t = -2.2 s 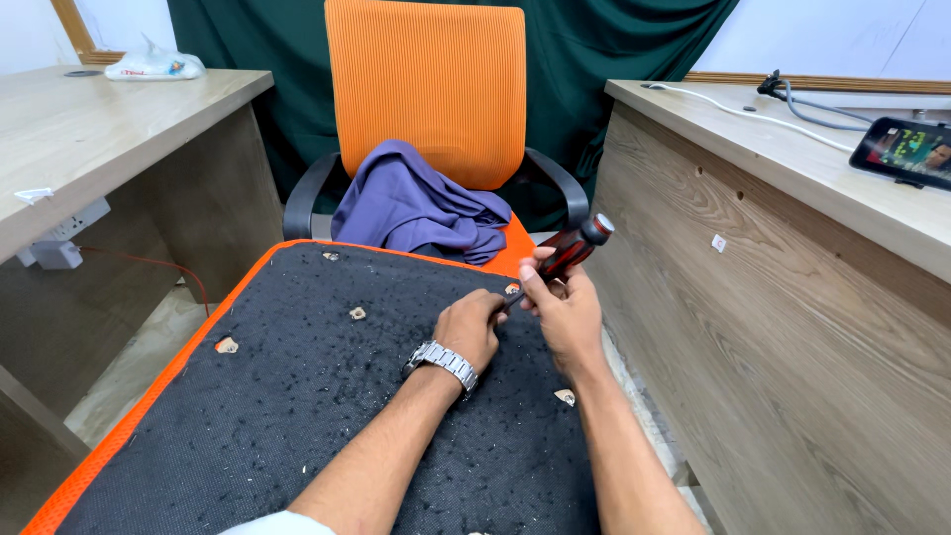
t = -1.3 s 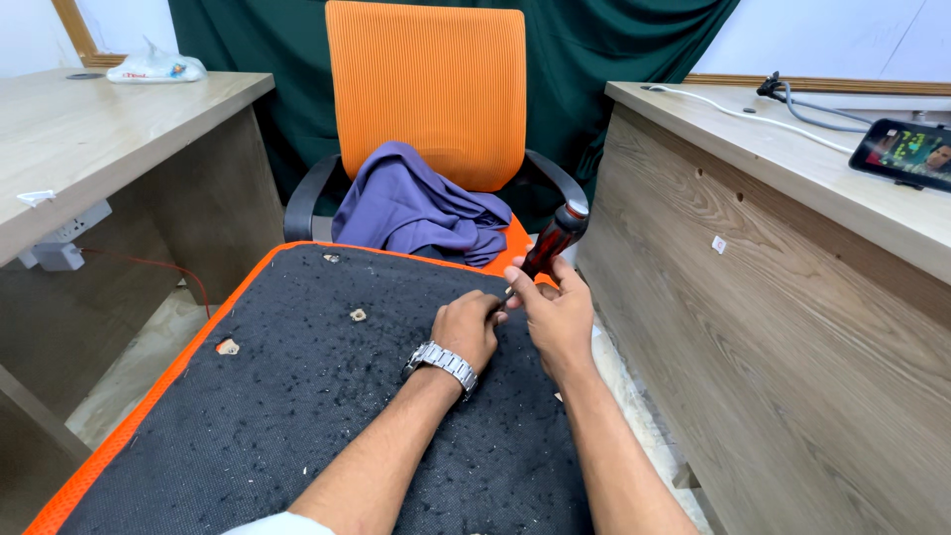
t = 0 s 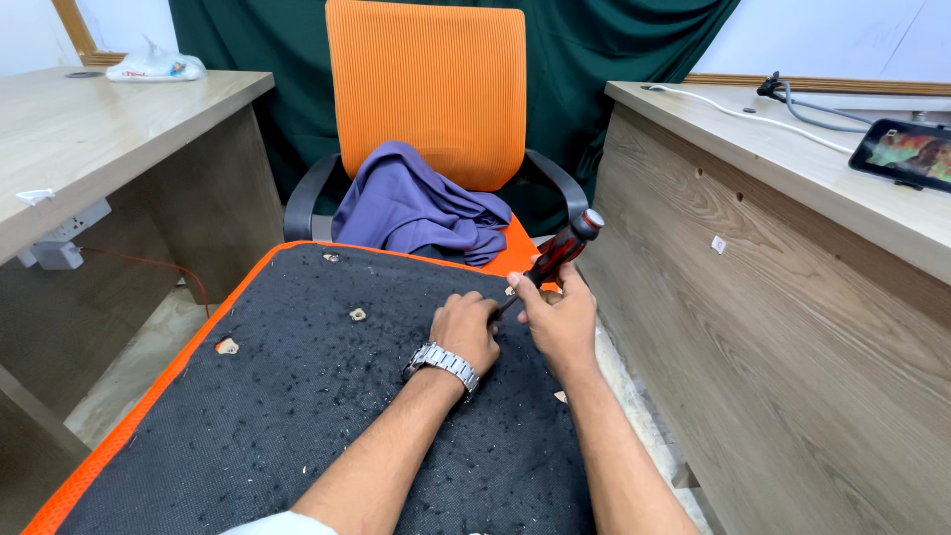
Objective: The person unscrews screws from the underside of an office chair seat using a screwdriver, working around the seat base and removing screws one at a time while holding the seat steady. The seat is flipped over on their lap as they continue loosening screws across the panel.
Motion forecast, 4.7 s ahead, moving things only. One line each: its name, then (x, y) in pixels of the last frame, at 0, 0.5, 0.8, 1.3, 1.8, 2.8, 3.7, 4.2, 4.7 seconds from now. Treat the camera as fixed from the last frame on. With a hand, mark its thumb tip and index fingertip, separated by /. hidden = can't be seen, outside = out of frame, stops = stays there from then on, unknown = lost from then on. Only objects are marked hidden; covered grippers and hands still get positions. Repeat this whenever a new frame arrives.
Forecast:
left hand: (489, 326)/(495, 320) (494, 330)/(494, 320) (499, 310)/(500, 306) (494, 310)/(503, 301) (497, 310)/(502, 305) stops

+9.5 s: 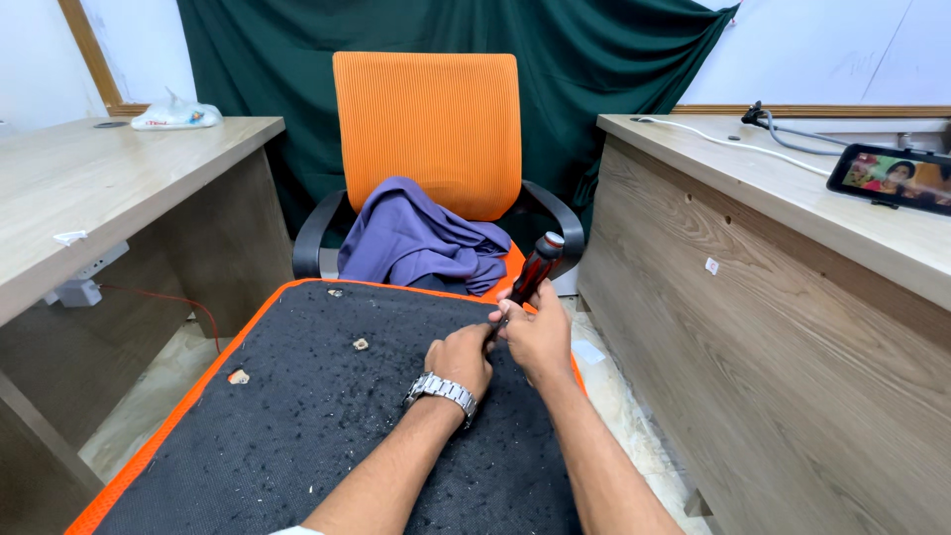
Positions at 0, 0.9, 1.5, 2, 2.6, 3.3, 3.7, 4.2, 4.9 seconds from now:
red and black screwdriver: (526, 284) (561, 305) (588, 343) (600, 328) (597, 329) (590, 341) (565, 313) (423, 305) (419, 314)
orange chair seat with black underside: (357, 421) (367, 420) (414, 415) (443, 414) (427, 403) (414, 377) (417, 373) (416, 384) (416, 384)
left hand: (486, 342)/(491, 340) (438, 349)/(419, 326) (303, 343)/(297, 371) (331, 358)/(315, 377) (291, 395)/(284, 397) (277, 415)/(251, 416) (302, 386)/(270, 358) (358, 465)/(365, 408) (309, 467)/(320, 454)
right hand: (503, 303)/(514, 282) (544, 307)/(560, 317) (559, 355)/(588, 377) (579, 352)/(601, 357) (582, 349)/(600, 352) (574, 359)/(591, 362) (559, 333)/(574, 331) (400, 312)/(412, 288) (392, 327)/(404, 314)

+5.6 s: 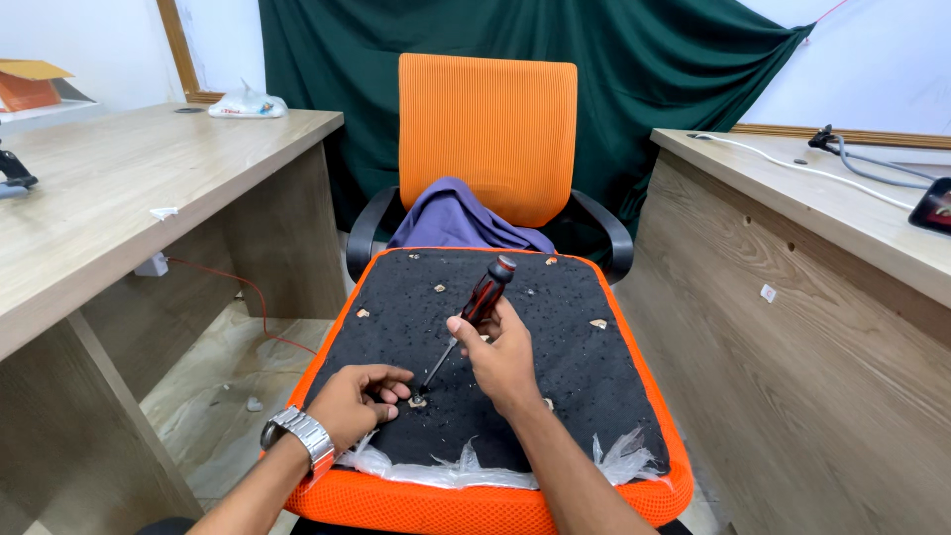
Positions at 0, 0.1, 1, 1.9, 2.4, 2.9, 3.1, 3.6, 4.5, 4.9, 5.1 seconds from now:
red and black screwdriver: (475, 309) (474, 310) (461, 311) (433, 312) (437, 310) (432, 309) (433, 306) (446, 308) (474, 302) (480, 303) (482, 304)
orange chair seat with black underside: (483, 373) (483, 373) (483, 373) (483, 373) (483, 373) (483, 373) (483, 373) (485, 375) (507, 384) stops
left hand: (391, 415)/(411, 379) (394, 415)/(413, 379) (420, 401)/(420, 384) (419, 392)/(417, 387) (424, 393)/(415, 384) (425, 398)/(414, 388) (426, 397)/(415, 388) (383, 375)/(315, 371) (446, 459)/(447, 421) (442, 369)/(438, 354) (430, 363)/(440, 344)
right hand: (450, 322)/(462, 308) (450, 324)/(464, 306) (441, 330)/(451, 297) (421, 340)/(419, 317) (424, 338)/(422, 307) (427, 338)/(423, 315) (427, 333)/(427, 307) (431, 328)/(431, 313) (457, 324)/(463, 295) (459, 318)/(463, 305) (462, 319)/(465, 303)

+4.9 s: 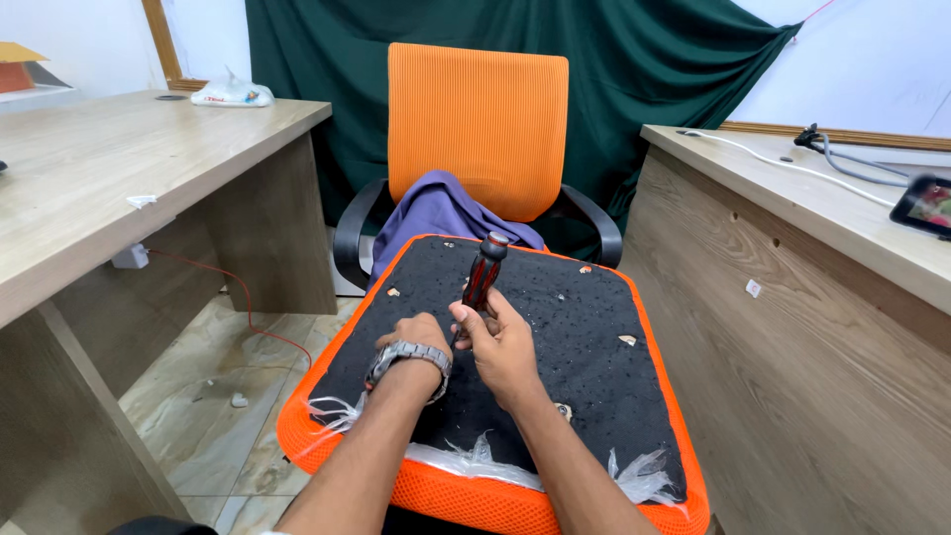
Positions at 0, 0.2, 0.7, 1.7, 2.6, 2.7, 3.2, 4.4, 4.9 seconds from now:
left hand: (435, 359)/(431, 344) (423, 354)/(433, 334) (447, 371)/(449, 355) (464, 378)/(452, 367) (470, 376)/(464, 360) (467, 372)/(464, 358) (473, 377)/(466, 363) (473, 369)/(463, 359) (471, 376)/(456, 371)
right hand: (453, 308)/(457, 296) (456, 309)/(459, 293) (452, 311)/(456, 291) (456, 317)/(465, 281) (463, 317)/(481, 284) (460, 317)/(478, 285) stops

